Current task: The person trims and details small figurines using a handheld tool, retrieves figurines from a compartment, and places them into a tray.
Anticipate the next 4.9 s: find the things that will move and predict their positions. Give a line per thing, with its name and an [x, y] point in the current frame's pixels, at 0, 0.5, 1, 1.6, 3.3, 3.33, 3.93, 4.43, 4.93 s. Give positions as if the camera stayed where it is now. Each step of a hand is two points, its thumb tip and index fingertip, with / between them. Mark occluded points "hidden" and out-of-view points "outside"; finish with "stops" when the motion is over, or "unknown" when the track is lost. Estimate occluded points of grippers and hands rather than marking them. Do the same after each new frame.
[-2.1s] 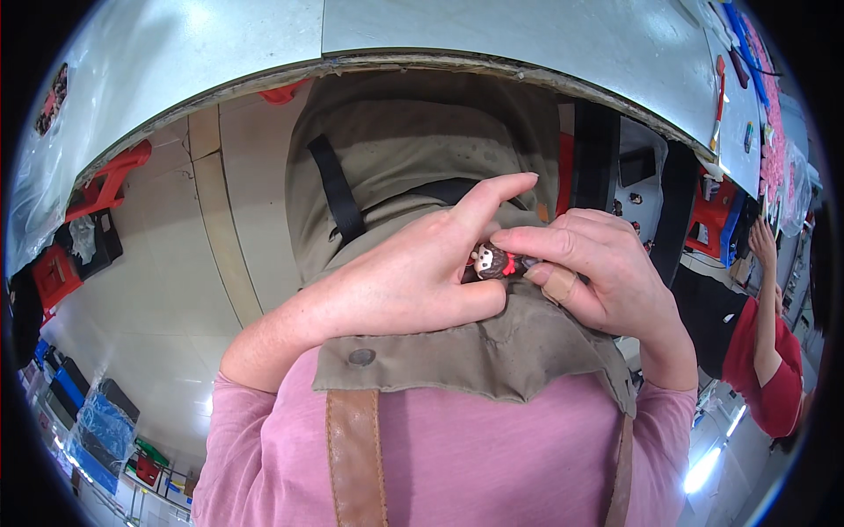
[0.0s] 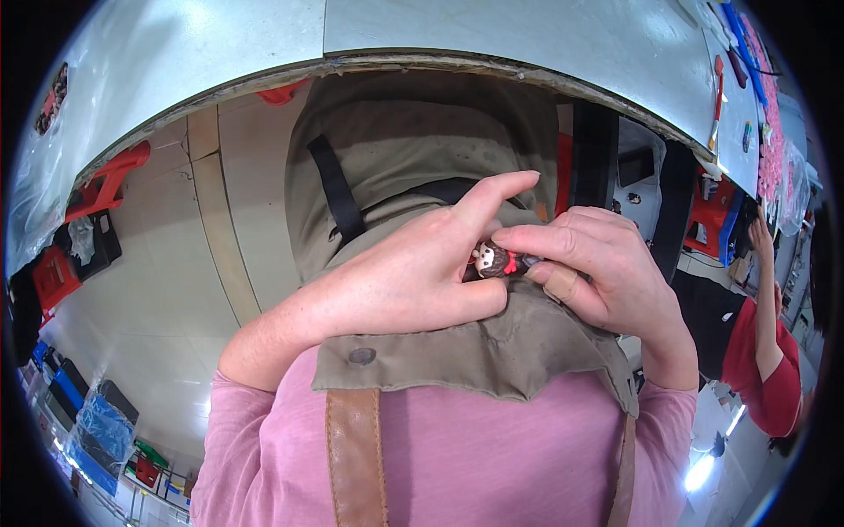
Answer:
small brown-haired figurine with red bow: hidden [492, 261] [486, 226] [485, 232] [486, 240] stops
small metal trimming knife: [529, 261] [524, 261] [565, 225] [531, 221] [525, 231] stops
right hand: [530, 277]/[511, 238] [533, 274]/[511, 240] [557, 233]/[551, 224] [518, 234]/[535, 222] [515, 245]/[535, 232] stops

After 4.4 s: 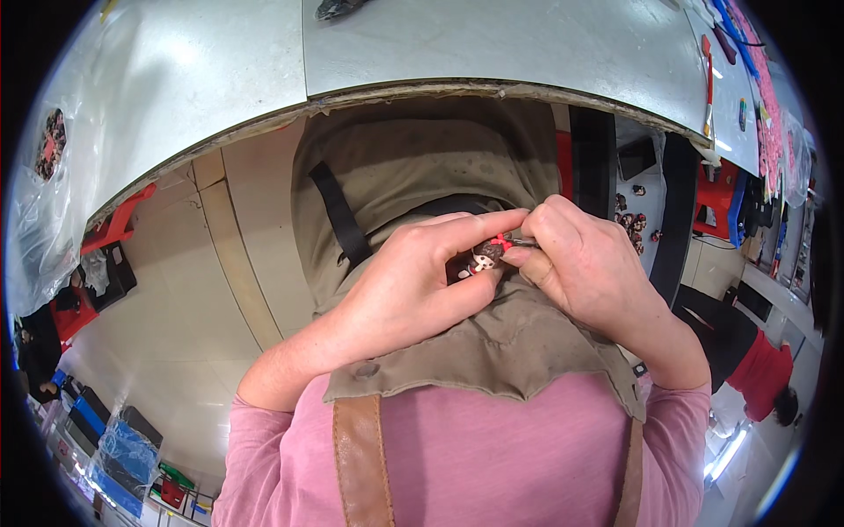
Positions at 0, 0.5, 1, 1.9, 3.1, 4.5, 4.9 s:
small brown-haired figurine with red bow: [484, 257] [484, 257] [484, 258] [485, 253] [487, 235] [481, 242] [483, 242]
small metal trimming knife: [524, 242] [519, 247] [519, 249] [515, 257] [547, 225] [506, 250] [508, 251]
left hand: [485, 275]/[515, 218] [483, 274]/[514, 218] [484, 274]/[513, 221] [485, 274]/[515, 234] [493, 267]/[499, 213] [476, 263]/[484, 220] [477, 263]/[483, 219]
right hand: [512, 259]/[537, 241] [513, 262]/[538, 245] [512, 262]/[536, 244] [544, 258]/[525, 233] [546, 233]/[536, 227] [490, 267]/[521, 248] [489, 267]/[521, 249]

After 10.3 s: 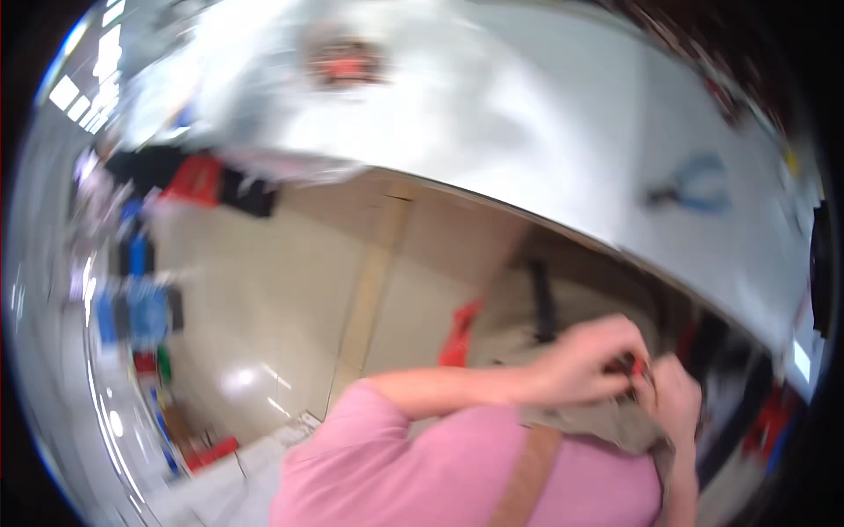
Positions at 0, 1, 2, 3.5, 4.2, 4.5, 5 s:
small brown-haired figurine with red bow: [630, 366] [633, 355] [615, 364] stops
left hand: [625, 379]/[639, 359] [624, 369]/[634, 344] [613, 380]/[623, 350] stops
right hand: [627, 381]/[645, 376] [652, 354]/[654, 350] [635, 369]/[639, 359] [637, 376]/[638, 365] [652, 364]/[642, 360] [641, 371]/[637, 367] [636, 371]/[636, 368]

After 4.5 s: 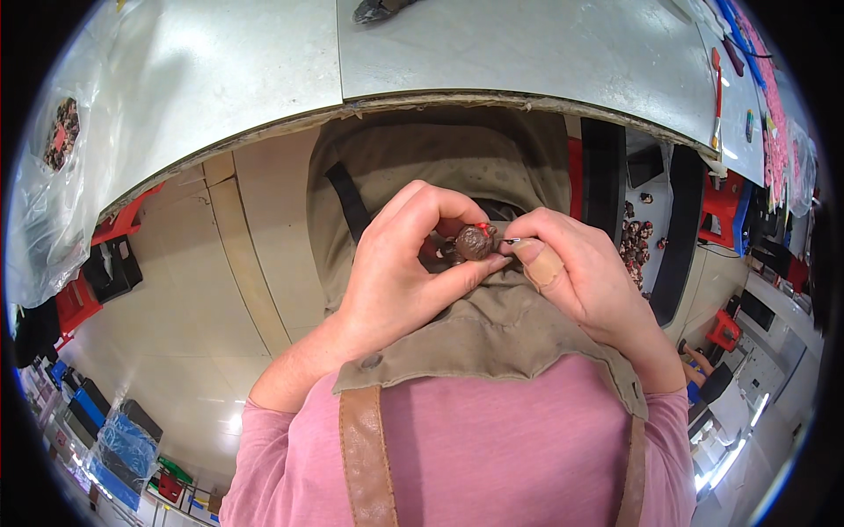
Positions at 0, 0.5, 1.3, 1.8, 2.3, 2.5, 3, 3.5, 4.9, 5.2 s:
small brown-haired figurine with red bow: [472, 242] [475, 243] [480, 245] [475, 244] [477, 243] [478, 243] [478, 242] [480, 241] [464, 218] [453, 222]
small metal trimming knife: [514, 241] [510, 236] [509, 241] [508, 245] [510, 241] [509, 241] [509, 241] [512, 240] [543, 221] [532, 220]
left hand: [496, 264]/[473, 224] [495, 258]/[477, 223] [499, 266]/[478, 227] [500, 264]/[476, 227] [498, 265]/[476, 222] [499, 265]/[478, 223] [503, 262]/[475, 223] [503, 262]/[480, 222] [485, 239]/[468, 198] [475, 240]/[466, 199]
right hand: [519, 245]/[514, 238] [512, 246]/[515, 239] [511, 255]/[517, 253] [519, 255]/[517, 240] [519, 251]/[516, 238] [519, 249]/[516, 238] [520, 252]/[514, 240] [521, 250]/[516, 238] [530, 232]/[538, 218] [527, 241]/[535, 219]

